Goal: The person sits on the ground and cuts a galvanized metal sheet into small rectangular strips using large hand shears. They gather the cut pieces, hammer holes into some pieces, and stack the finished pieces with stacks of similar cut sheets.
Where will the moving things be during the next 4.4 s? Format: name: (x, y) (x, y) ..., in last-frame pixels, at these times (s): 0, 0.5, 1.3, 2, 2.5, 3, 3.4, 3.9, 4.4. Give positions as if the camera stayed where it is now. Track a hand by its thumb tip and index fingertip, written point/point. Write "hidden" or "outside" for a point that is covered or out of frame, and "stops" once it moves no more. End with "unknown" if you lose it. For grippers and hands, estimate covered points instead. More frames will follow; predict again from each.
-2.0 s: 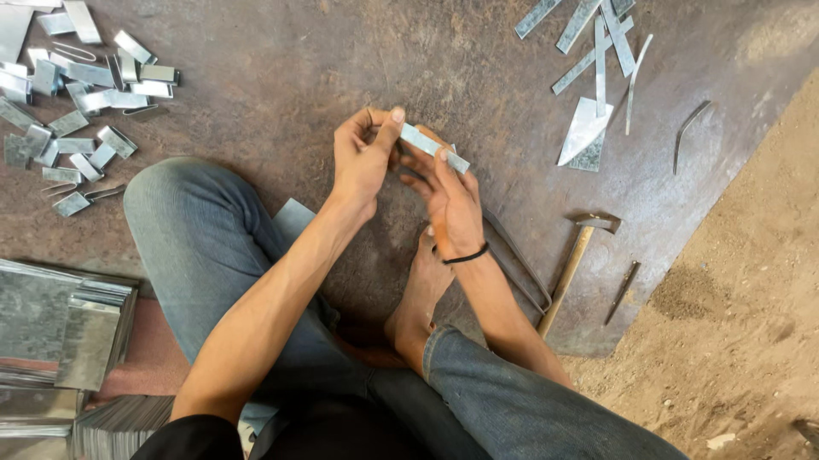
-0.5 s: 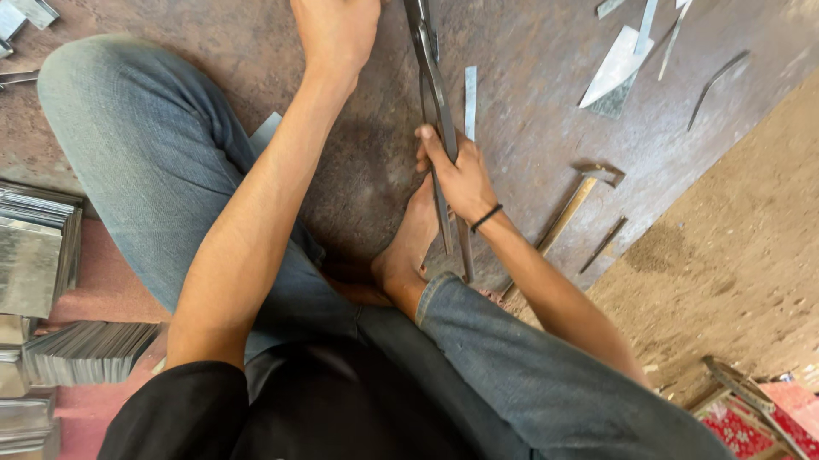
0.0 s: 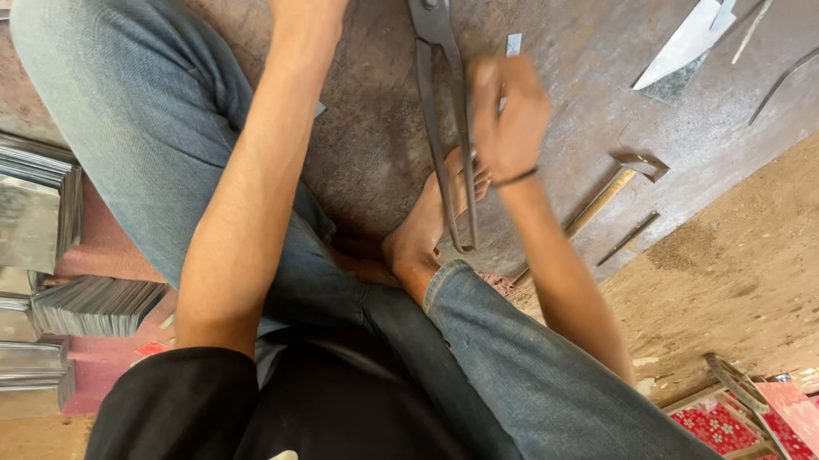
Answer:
narrow galvanized metal strip: (513, 49) (513, 49) (513, 49) (513, 49) (513, 49) (497, 81) (505, 67) (517, 8) outside
right hand: (484, 64)/(487, 69) outside (474, 71)/outside outside (491, 79)/(522, 55) (501, 97)/(514, 77) (500, 72)/(515, 51) (536, 16)/(545, 16) (515, 2)/outside

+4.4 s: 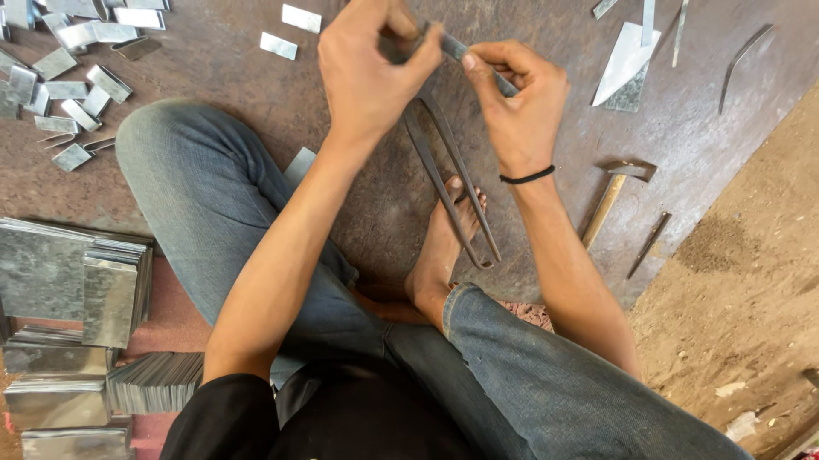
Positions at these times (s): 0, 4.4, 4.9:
narrow galvanized metal strip: (461, 52) (458, 18) hidden
left hand: (436, 24)/(413, 24) (435, 21)/(442, 22) unknown
right hand: (465, 57)/(468, 52) (466, 8)/(475, 10) (436, 10)/(455, 21)

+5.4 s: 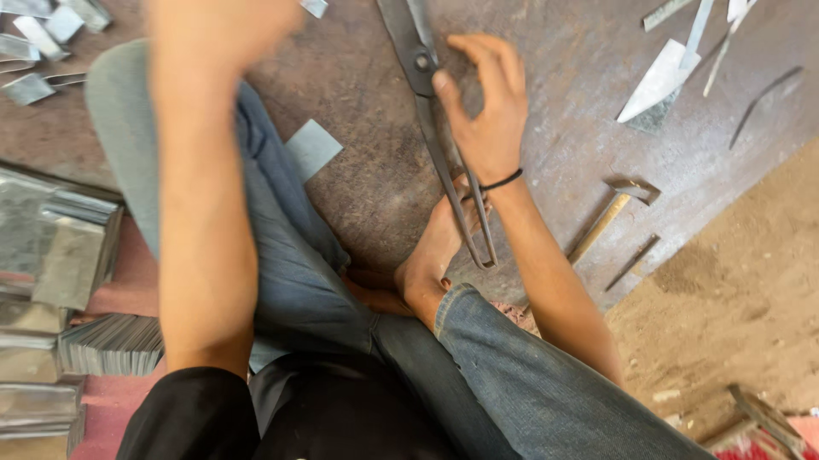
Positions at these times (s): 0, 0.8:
left hand: (343, 42)/(306, 29) outside
right hand: (438, 80)/(457, 45) (411, 99)/(439, 49)

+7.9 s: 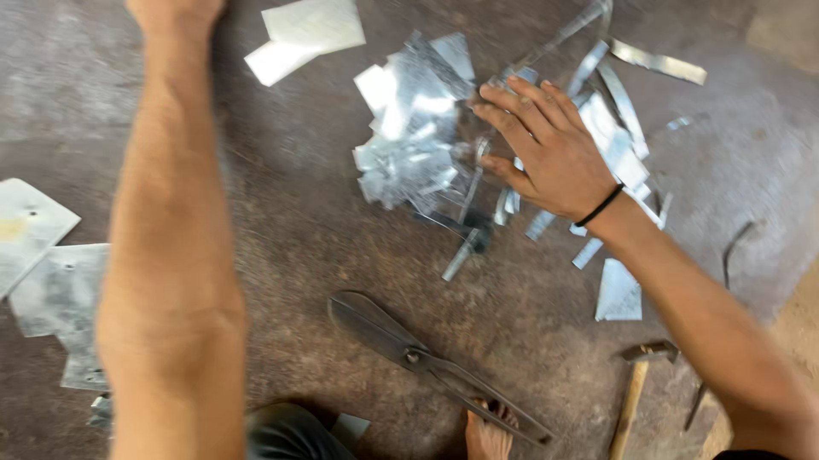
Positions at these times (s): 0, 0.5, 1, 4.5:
large metal hand shears: (429, 363) (429, 363) (425, 335) (444, 375)
right hand: (484, 163)/(481, 110) (592, 316)/(606, 294) (494, 429)/(513, 382) (464, 389)/(459, 373)

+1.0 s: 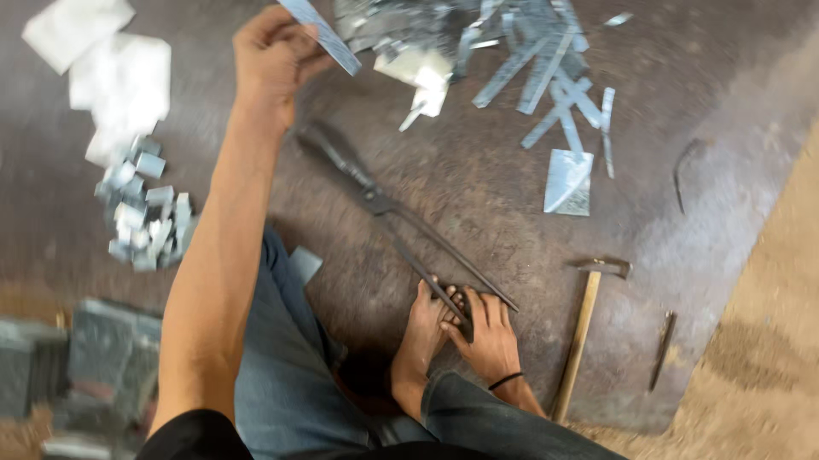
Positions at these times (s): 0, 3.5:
right hand: (442, 325)/(467, 285) (412, 257)/(415, 259)

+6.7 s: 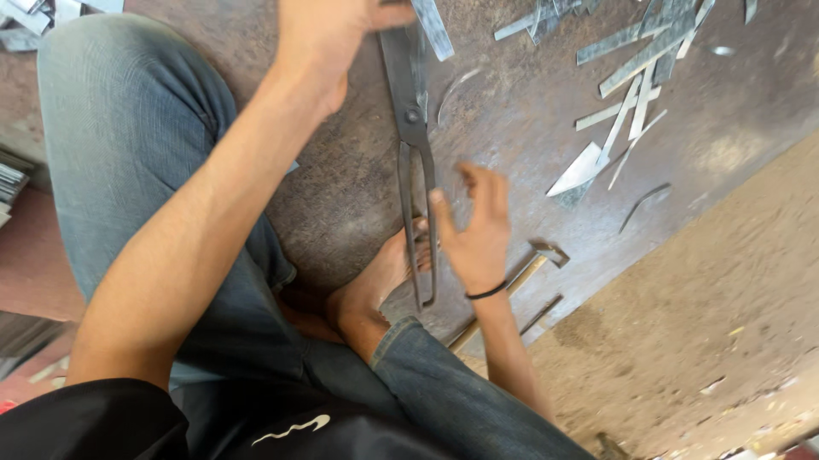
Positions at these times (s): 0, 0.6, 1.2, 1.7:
galvanized metal strip: (433, 26) (452, 119) (492, 121) (479, 142)
left hand: outside (479, 82)/(460, 93) (481, 117)/(480, 112) (472, 105)/(462, 101)
right hand: (431, 192)/(460, 165) (453, 165)/(466, 140) (508, 135)/(514, 130) (472, 142)/(487, 128)

